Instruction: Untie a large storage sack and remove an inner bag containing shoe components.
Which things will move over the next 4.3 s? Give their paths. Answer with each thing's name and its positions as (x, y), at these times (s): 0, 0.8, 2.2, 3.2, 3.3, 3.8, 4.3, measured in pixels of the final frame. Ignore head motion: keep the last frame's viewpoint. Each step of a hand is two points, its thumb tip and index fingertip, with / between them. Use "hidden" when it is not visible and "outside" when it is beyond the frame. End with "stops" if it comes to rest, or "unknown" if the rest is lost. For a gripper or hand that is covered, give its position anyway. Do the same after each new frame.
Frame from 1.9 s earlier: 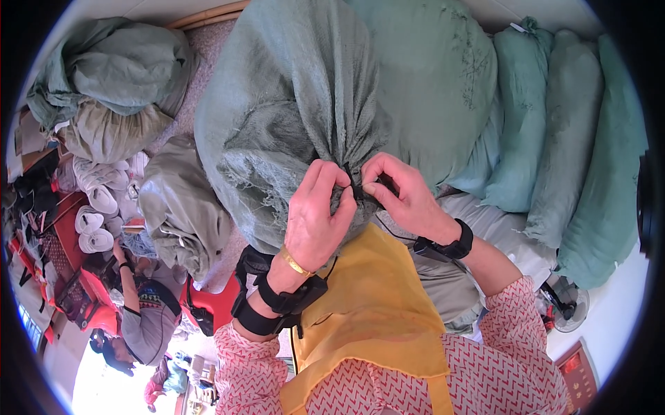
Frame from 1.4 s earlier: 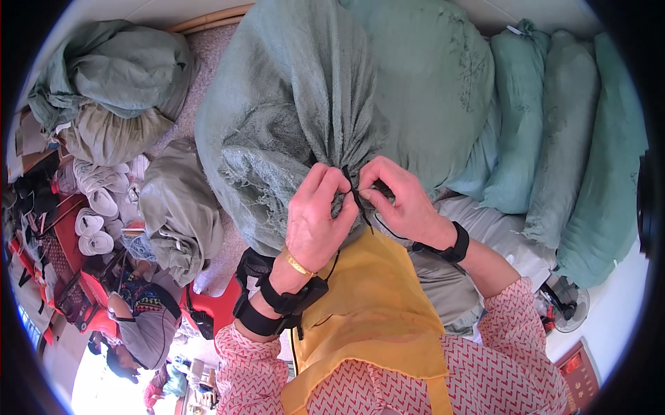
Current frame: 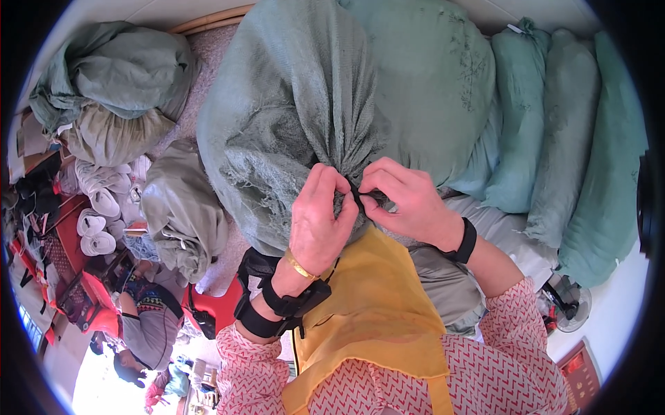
black cord with white tag: (356, 194) (358, 193) (341, 192) (346, 189) (346, 189) (360, 193) (354, 193)
left hand: (345, 196)/(342, 188) (343, 198)/(341, 187) (338, 211)/(321, 193) (349, 210)/(329, 197) stops
right hand: (371, 200)/(372, 187) (371, 199)/(372, 187) (364, 192)/(364, 177) (367, 193)/(369, 189) (368, 193)/(368, 189) (385, 203)/(386, 197) (375, 202)/(379, 194)

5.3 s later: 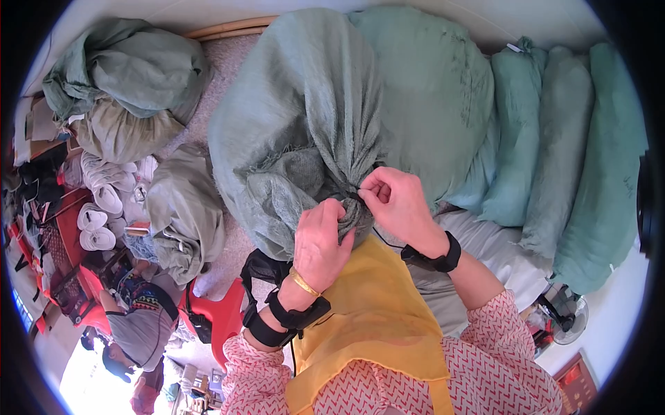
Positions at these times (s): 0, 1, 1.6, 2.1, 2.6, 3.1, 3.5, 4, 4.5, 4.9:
large gray-green woven sack: (298, 135) (299, 156) (308, 151) (318, 138) (319, 128) (329, 127) (334, 129) (316, 133) (319, 130) (316, 125)
black cord with white tag: (359, 188) (402, 200) (415, 201) (406, 249) (380, 233) (384, 215) (388, 194) (387, 201) (386, 207) (395, 197)
left hand: (347, 230)/(340, 212) (393, 283)/(389, 262) (402, 244)/(407, 237) (401, 208)/(426, 189) (373, 203)/(393, 191) (362, 187)/(359, 162) (338, 193)/(333, 185) (340, 221)/(325, 179) (295, 211)/(310, 183) (323, 233)/(323, 211)
right hand: (363, 193)/(368, 189) (405, 230)/(409, 218) (422, 241)/(417, 233) (414, 254)/(407, 246) (398, 257)/(394, 240) (423, 235)/(423, 230) (412, 253)/(402, 254) (352, 285)/(351, 282) (459, 215)/(451, 237) (442, 194)/(421, 200)

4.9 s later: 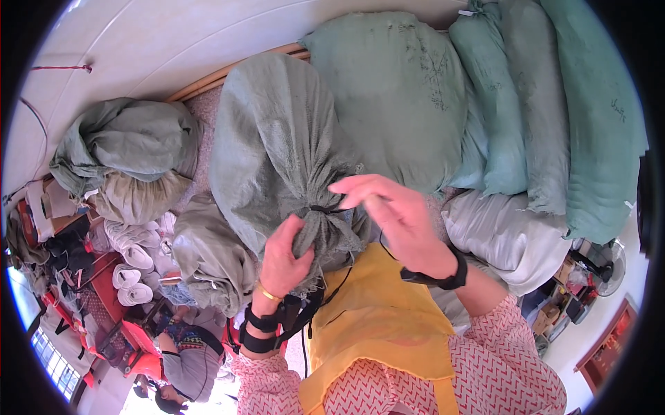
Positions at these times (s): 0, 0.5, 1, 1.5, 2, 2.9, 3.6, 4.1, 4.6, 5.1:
black cord with white tag: (327, 210) (326, 236) (332, 267) (366, 209) (339, 208) (325, 210) (330, 223) (315, 212) (302, 197) (330, 224)
left hand: (310, 248)/(304, 230) (321, 223)/(318, 217) (326, 217)/(349, 199) (296, 219)/(295, 215) (304, 220)/(308, 220) (307, 232)/(295, 210) (290, 226)/(295, 212) (302, 236)/(292, 222) (309, 240)/(301, 226) (294, 234)/(289, 226)
right hand: (369, 196)/(354, 205) (319, 322)/(329, 325) (339, 314)/(346, 320) (443, 204)/(434, 217) (414, 180)/(382, 201) (344, 215)/(345, 197) (335, 237)/(334, 241) (350, 237)/(345, 233) (316, 208)/(323, 205) (349, 224)/(350, 226)

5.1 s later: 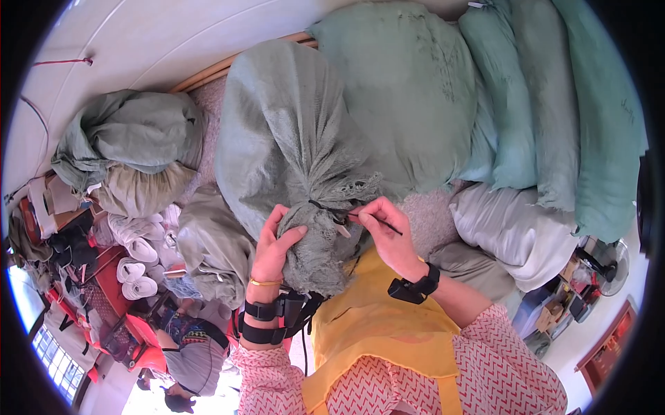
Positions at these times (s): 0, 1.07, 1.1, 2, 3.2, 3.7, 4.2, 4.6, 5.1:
black cord with white tag: (341, 216) (345, 220) (345, 218) (324, 209) (309, 210) (323, 218) (321, 217) (319, 195) (326, 192)
left hand: (304, 227)/(299, 218) (304, 225)/(301, 206) (305, 227)/(300, 208) (306, 229)/(293, 208) (278, 222)/(289, 222) (282, 223)/(294, 222) (286, 218)/(297, 225) (291, 217)/(303, 225) (295, 214)/(288, 204)
right hand: (361, 215)/(362, 218) (365, 218)/(368, 218) (365, 218)/(369, 218) (328, 201)/(329, 191) (319, 216)/(325, 210) (340, 244)/(336, 237) (332, 216)/(331, 213) (321, 210)/(324, 202) (325, 209)/(329, 203)

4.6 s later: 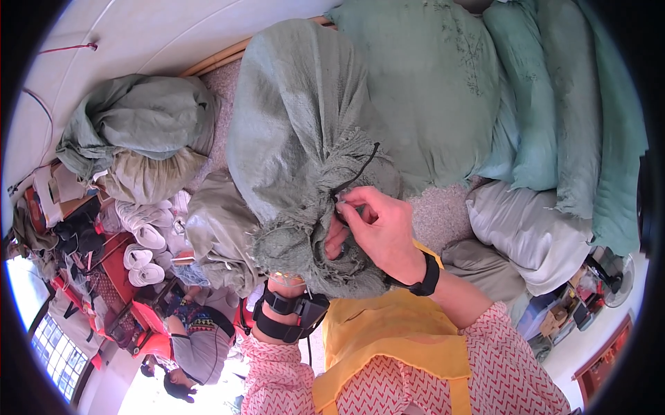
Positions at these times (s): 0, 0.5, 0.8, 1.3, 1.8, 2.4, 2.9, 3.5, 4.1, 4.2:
black cord with white tag: (343, 190) (350, 186) (342, 185) (343, 189) (362, 202) (341, 195) (388, 228) (407, 245) (396, 245) (395, 244)
left hand: (311, 212)/(323, 221) (315, 210)/(307, 197) (330, 225)/(316, 201) (310, 216)/(314, 193) (320, 222)/(320, 201) (320, 222)/(312, 197) (324, 228)/(305, 218) (316, 237)/(294, 227) (368, 268)/(362, 265) (368, 268)/(360, 266)
right hand: (345, 206)/(349, 197) (348, 205)/(353, 198) (344, 203)/(347, 197) (357, 202)/(363, 196) (389, 191)/(388, 186) (380, 204)/(382, 196) (410, 232)/(411, 230) (431, 242)/(428, 250) (419, 235)/(419, 235) (419, 232)/(419, 231)

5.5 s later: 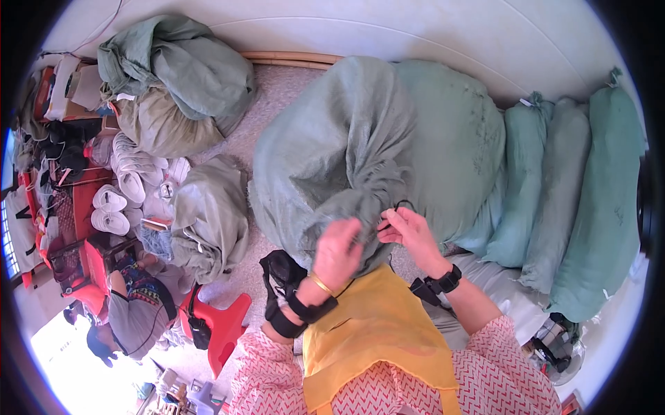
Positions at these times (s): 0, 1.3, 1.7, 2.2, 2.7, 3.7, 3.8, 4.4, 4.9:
large gray-green woven sack: (335, 164) (360, 171) (370, 175) (358, 172) (365, 162) (379, 167) (376, 168) (384, 158) (393, 172)
black cord with white tag: (393, 216) (461, 233) (493, 218) (507, 211) (513, 212) hidden hidden hidden hidden
left hand: (356, 243)/(358, 227) (451, 305)/(451, 284) (437, 288)/(437, 268) (393, 225)/(395, 214) (433, 225)/(432, 204) (465, 256)/(472, 228) (461, 254)/(469, 223) (460, 255)/(467, 226) (450, 250)/(459, 216)
right hand: (390, 213)/(383, 217) (452, 280)/(450, 262) (500, 251)/(491, 245) (505, 208)/(502, 221) (508, 210)/(504, 217) (465, 268)/(461, 259) (466, 266)/(460, 258) (468, 254)/(464, 252) (462, 265)/(464, 258)

